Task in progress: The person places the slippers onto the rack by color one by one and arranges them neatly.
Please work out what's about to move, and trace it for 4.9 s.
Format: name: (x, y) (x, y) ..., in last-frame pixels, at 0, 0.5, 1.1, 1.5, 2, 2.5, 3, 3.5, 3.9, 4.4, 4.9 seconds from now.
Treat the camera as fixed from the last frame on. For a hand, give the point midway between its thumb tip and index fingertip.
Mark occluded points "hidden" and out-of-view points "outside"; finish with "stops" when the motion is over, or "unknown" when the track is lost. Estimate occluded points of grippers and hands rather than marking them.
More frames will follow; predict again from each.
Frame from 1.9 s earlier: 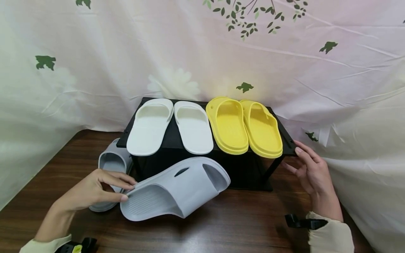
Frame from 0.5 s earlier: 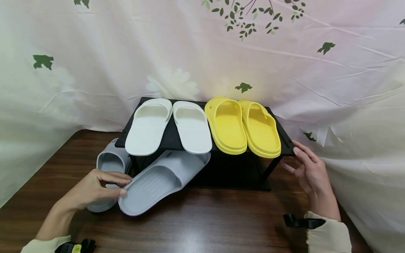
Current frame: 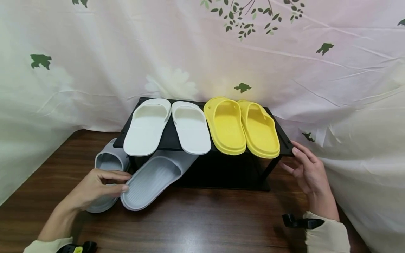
gray slipper: (161, 174) (157, 171) (153, 167) stops
left hand: (130, 185) (130, 184) (132, 181) (133, 180) (134, 179) (135, 180) (135, 180) (136, 182) (136, 181) (117, 171) (93, 176)

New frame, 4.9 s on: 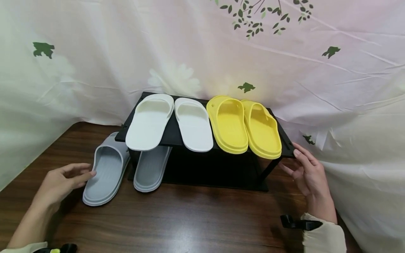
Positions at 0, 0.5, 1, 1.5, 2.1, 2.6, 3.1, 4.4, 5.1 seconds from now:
gray slipper: (109, 164) (109, 164) (108, 165) (107, 164) (100, 152) (98, 146) (95, 143) (93, 130) (92, 125)
left hand: (93, 170) (92, 176) (89, 178) (92, 177) (83, 168) (78, 165) (70, 163) (62, 155) (59, 152)

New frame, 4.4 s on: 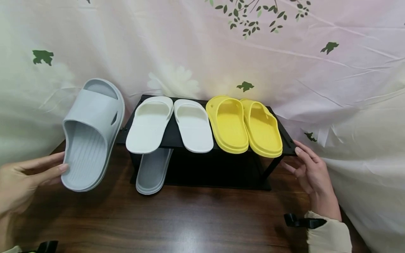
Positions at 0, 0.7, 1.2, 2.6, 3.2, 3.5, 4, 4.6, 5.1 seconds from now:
gray slipper: (93, 135) (92, 129) (98, 132) (129, 142) (140, 147) (151, 151) (163, 161) (174, 171) (175, 169)
left hand: (63, 160) (61, 157) (64, 165) (90, 174) (102, 176) (112, 180) (125, 183) (137, 190) (138, 189)

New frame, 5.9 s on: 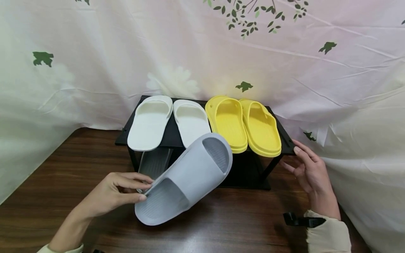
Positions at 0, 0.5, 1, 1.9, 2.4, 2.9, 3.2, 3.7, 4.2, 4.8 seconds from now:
gray slipper: (185, 179) (188, 187) (189, 190) (187, 191) (183, 187) (180, 180) (180, 173) (184, 167) (186, 163) (186, 164)
left hand: (148, 195) (151, 200) (154, 201) (157, 202) (159, 195) (160, 190) (165, 183) (172, 177) stops

